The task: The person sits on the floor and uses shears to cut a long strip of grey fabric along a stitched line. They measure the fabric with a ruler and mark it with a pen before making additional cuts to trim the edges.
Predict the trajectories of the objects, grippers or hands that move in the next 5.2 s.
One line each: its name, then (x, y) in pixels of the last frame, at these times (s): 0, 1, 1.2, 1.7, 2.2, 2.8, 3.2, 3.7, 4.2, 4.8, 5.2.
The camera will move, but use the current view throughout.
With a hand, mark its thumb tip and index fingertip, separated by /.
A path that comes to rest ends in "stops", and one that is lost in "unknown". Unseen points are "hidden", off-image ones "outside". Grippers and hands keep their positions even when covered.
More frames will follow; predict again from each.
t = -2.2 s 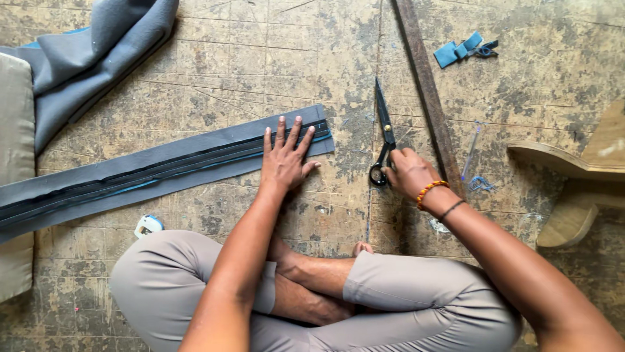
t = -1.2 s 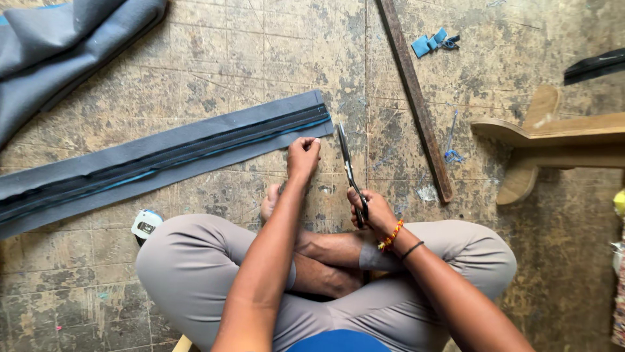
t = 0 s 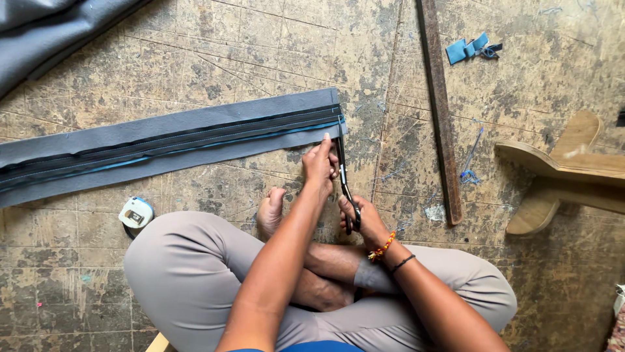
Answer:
black tailor's shears: (343, 176) (350, 166) (350, 167) (349, 167) (349, 170) (353, 183) (354, 169) (355, 167) (358, 170) (359, 168) (362, 167)
long grey fabric strip with zipper: (156, 145) (169, 145) (169, 146) (164, 146) (162, 146) (154, 146) (153, 149) (158, 148) stops
left hand: (327, 134)/(334, 144) (338, 133)/(343, 148) (339, 135)/(344, 150) (339, 134)/(345, 148) (338, 133)/(343, 142) (337, 126)/(323, 119) (344, 131)/(335, 139) (344, 135)/(337, 137) (345, 134)/(339, 137) (347, 136)/(337, 135) (351, 138)/(340, 135)
right hand: (342, 200)/(343, 210) (355, 188)/(351, 199) (354, 190)/(351, 200) (347, 194)/(352, 204) (344, 201)/(351, 209) (344, 223)/(356, 230) (347, 209)/(346, 203) (349, 206)/(343, 196) (345, 207)/(347, 207) (349, 204)/(351, 206) (354, 202)/(352, 200)

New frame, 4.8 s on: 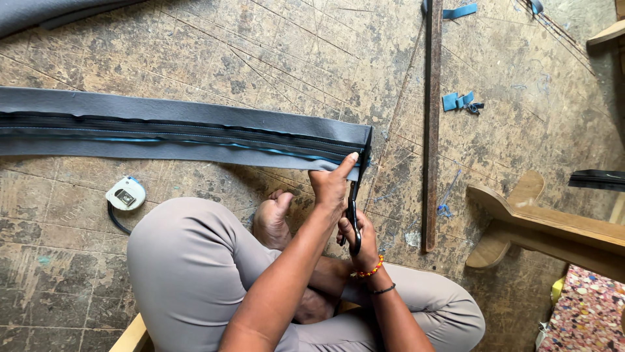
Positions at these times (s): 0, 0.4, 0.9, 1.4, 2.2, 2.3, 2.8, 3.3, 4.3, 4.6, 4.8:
black tailor's shears: (355, 188) (359, 187) (359, 187) (362, 183) (361, 198) (360, 201) stops
long grey fabric strip with zipper: (176, 130) (174, 130) (175, 130) (175, 129) (178, 132) (177, 133) (179, 137) stops
left hand: (353, 156)/(342, 153) (356, 158)/(346, 153) (356, 157)/(347, 163) (351, 159)/(344, 164) (351, 165)/(348, 148) (353, 167)/(351, 146) (358, 172)/(365, 130) (362, 173)/(371, 127) (361, 174)/(370, 132) stops
right hand: (342, 220)/(341, 222) (348, 219)/(343, 216) (344, 219)/(345, 222) (349, 216)/(348, 218) (349, 238)/(348, 233) (349, 243)/(346, 235) (353, 253)/(345, 236) (352, 253)/(344, 234) (343, 250)/(343, 238) (338, 245)/(342, 243) (338, 244)/(341, 243)

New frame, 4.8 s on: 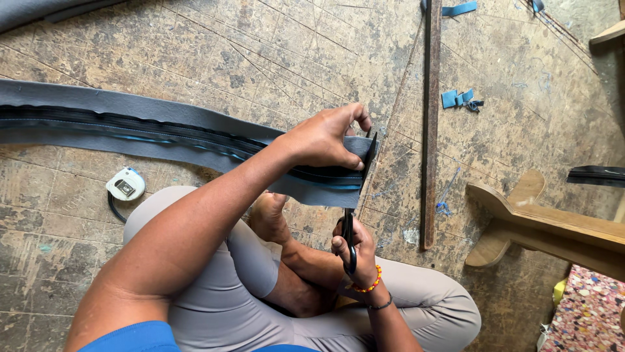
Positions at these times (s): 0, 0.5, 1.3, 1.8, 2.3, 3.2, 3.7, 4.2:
black tailor's shears: (358, 199) (360, 197) (360, 198) (358, 196) (359, 196) (390, 190) (385, 188) (405, 162)
long grey fabric strip with zipper: (181, 132) (179, 129) (180, 130) (179, 129) (179, 128) (131, 126) (318, 167) outside
left hand: (358, 167)/(364, 128) (360, 148)/(352, 141) (363, 143)/(356, 144) (361, 145)/(354, 143) (361, 147)/(355, 144) (333, 152)/(341, 130) (397, 85)/(442, 61) unknown
right hand: (335, 238)/(338, 238) (338, 238)/(342, 236) (337, 237)/(342, 238) (337, 240)/(342, 239) (336, 237)/(342, 241) (355, 209)/(354, 217) (330, 193)/(339, 209) (352, 169)/(370, 177)

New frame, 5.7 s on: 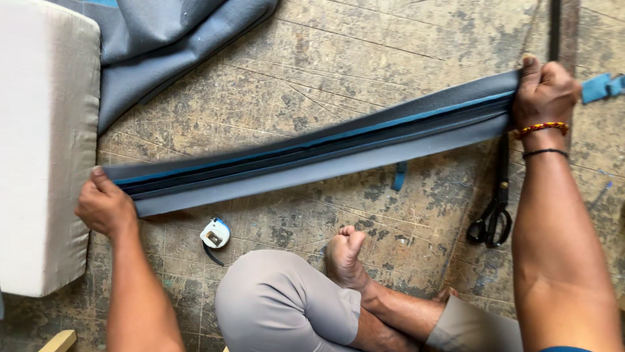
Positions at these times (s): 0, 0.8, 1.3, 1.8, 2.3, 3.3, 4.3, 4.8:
long grey fabric strip with zipper: (308, 150) (297, 149) (309, 151) (312, 151) (338, 142) (327, 138) (295, 149) (295, 149)
white and blue tape measure: (215, 234) (215, 234) (215, 234) (215, 234) (215, 234) (215, 234) (259, 213) (235, 204)
left hand: (98, 165)/(112, 192) (118, 177)/(99, 189) (166, 165)/(111, 159) (145, 168)/(94, 167) (143, 165)/(102, 163) (192, 199)/(150, 185) (270, 222)/(253, 155) (250, 200)/(242, 200)
right hand: (530, 66)/(534, 88) (471, 64)/(480, 58) (322, 105)/(337, 77) (491, 60)/(489, 47) (368, 237)/(356, 234) (461, 61)/(480, 48) (274, 209)/(277, 207) (346, 162)/(356, 154)

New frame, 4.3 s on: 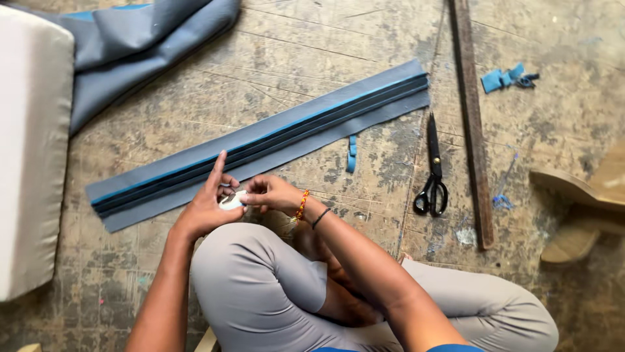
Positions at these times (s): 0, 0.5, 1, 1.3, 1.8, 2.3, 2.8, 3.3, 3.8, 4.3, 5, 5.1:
long grey fabric strip with zipper: (266, 145) (266, 145) (266, 145) (254, 148) (262, 161) (264, 141) stops
white and blue tape measure: (231, 201) (209, 199) (192, 179) (147, 186) (134, 203) (167, 188) (176, 209) (193, 196) (137, 217) (85, 233) (96, 229) (86, 232)
left hand: (242, 210)/(223, 150) (223, 195)/(215, 197) (204, 171)/(195, 172) (155, 173)/(149, 182) (146, 188)/(143, 199) (180, 176)/(171, 179) (195, 201)/(182, 198) (205, 191)/(195, 189) (161, 208)/(147, 205) (115, 223)/(110, 221) (123, 216)/(117, 215) (118, 220)/(111, 219)
right hand: (246, 201)/(248, 200) (309, 155)/(317, 148) (371, 191)/(373, 183) (251, 130)/(252, 101) (377, 77)/(385, 48) (345, 99)/(351, 102) (337, 127)/(336, 139) (355, 121)/(371, 123) (366, 117)/(379, 109) (372, 114)/(382, 104) stops

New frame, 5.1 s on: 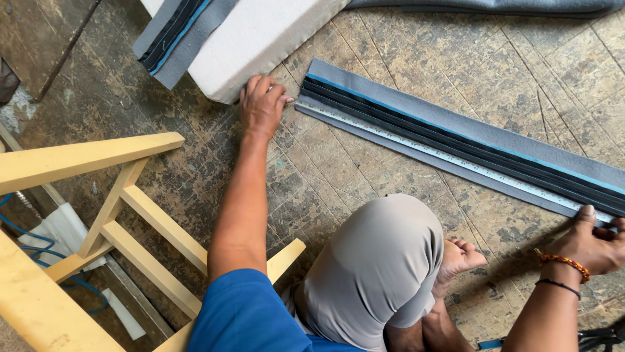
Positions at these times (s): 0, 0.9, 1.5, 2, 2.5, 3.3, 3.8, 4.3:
white and blue tape measure: (273, 93) (273, 93) (273, 93) (279, 99) (302, 103) (341, 118) (317, 104) (299, 93)
left hand: (287, 100)/(284, 95) (287, 98)/(283, 95) (287, 97)/(282, 96) (267, 93)/(265, 93) (276, 88)/(273, 80) (314, 88)/(305, 90) unknown
right hand: (585, 216)/(610, 218) (593, 215)/(602, 227) (591, 216)/(616, 219) (578, 207)/(601, 212) (560, 196)/(590, 207) (565, 196)/(585, 198) outside outside

